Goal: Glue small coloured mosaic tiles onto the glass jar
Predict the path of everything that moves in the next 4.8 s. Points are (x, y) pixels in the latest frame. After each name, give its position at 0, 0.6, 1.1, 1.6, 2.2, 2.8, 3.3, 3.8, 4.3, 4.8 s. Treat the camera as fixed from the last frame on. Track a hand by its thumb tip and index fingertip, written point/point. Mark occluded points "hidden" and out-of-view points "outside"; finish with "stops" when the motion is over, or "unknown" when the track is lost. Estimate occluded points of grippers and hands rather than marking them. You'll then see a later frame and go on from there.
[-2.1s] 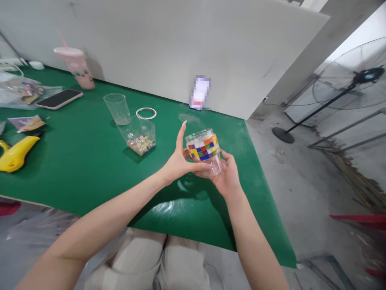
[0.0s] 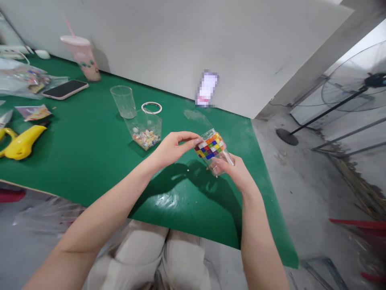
right hand: (211, 160)/(208, 157) (214, 157)/(209, 156) (212, 158)/(208, 155) (211, 158)/(209, 155) (213, 156)/(209, 155) (210, 158)/(209, 151) (208, 158)/(211, 151) stops

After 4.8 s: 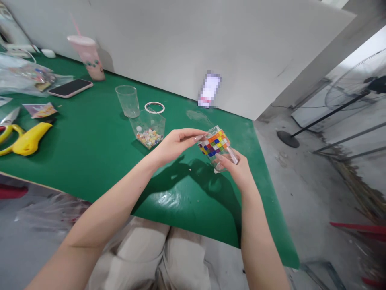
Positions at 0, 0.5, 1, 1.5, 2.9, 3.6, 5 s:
left hand: (203, 138)/(209, 135) (203, 139)/(208, 138) (205, 139)/(206, 140) (206, 142)/(209, 137) (206, 139)/(204, 140) (207, 138)/(201, 140) (204, 138)/(206, 138)
right hand: (215, 155)/(215, 150) (213, 157)/(215, 150) (212, 158)/(215, 149) (214, 157)/(216, 149) (210, 159)/(218, 147) (207, 161)/(218, 147) (206, 161)/(221, 146)

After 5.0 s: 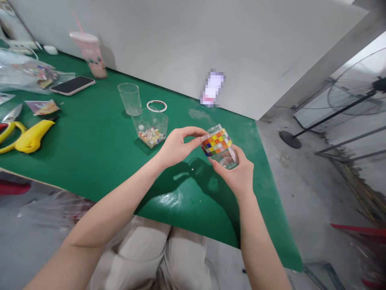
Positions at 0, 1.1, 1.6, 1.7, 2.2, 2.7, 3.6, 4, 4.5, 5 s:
left hand: (208, 138)/(210, 138) (207, 138)/(210, 135) (206, 138)/(209, 137) (206, 138)/(208, 137) (207, 139)/(209, 136) (207, 138)/(208, 138) (206, 139)/(208, 139) (203, 138)/(207, 139) (202, 138)/(209, 136) (201, 132)/(209, 129)

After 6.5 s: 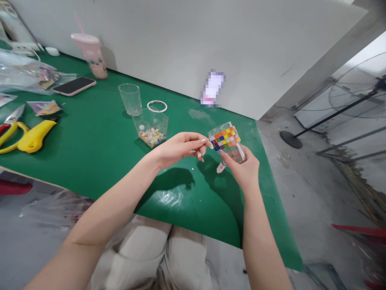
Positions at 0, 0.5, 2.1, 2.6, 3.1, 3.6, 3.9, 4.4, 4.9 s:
glass jar with coloured mosaic tiles: (227, 143) (226, 142) (222, 144) (218, 150) (223, 151) (234, 140) (223, 142) (226, 145) (221, 148)
left hand: (209, 141)/(210, 147) (211, 143)/(212, 150) (187, 158)/(176, 172) unknown
right hand: (220, 153)/(229, 145) (219, 154)/(228, 145) (222, 150)/(220, 149) (236, 147)/(210, 161) (243, 146)/(213, 163) (253, 142)/(218, 151) (241, 143)/(211, 150) (231, 158)/(212, 147) (217, 156)/(215, 154)

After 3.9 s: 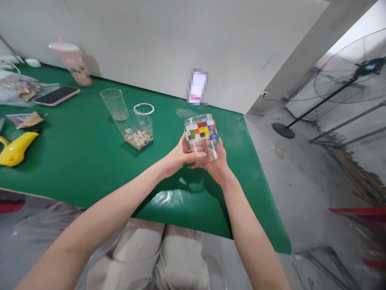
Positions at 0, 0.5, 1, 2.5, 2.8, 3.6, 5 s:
glass jar with coloured mosaic tiles: (202, 138) (205, 140) (203, 144) (198, 148) stops
left hand: (208, 156)/(203, 130) (206, 159)/(183, 118) (182, 130)/(184, 114) (188, 141)/(188, 140) (187, 142)/(189, 140) (188, 141)/(186, 141) (188, 140)/(186, 140)
right hand: (218, 137)/(193, 147) (208, 152)/(195, 144) (198, 152)/(199, 150) (194, 160)/(199, 155) (196, 159)/(199, 154) (194, 159)/(199, 152) (192, 160)/(201, 149)

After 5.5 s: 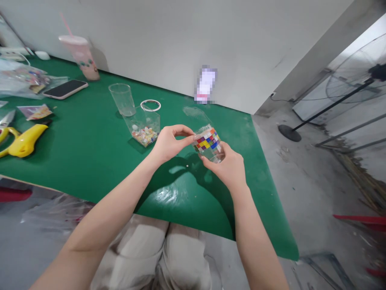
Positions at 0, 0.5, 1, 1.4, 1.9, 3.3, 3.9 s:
glass jar with coloured mosaic tiles: (209, 145) (207, 145) (206, 144) (206, 142) (199, 151) (209, 142) (209, 142)
small pink and white glue tube: hidden hidden hidden hidden hidden (220, 160) (213, 151)
left hand: (201, 137)/(194, 138) (199, 136)/(192, 139) (197, 129)/(191, 140) (185, 116)/(186, 117) (202, 136)/(208, 134) (218, 152)/(217, 156) (215, 155)/(199, 163)
right hand: (201, 158)/(212, 148) (199, 157)/(211, 145) (199, 156)/(214, 140) (199, 152)/(209, 147) (192, 154)/(201, 142) (237, 147)/(235, 148) (214, 149)/(211, 159)

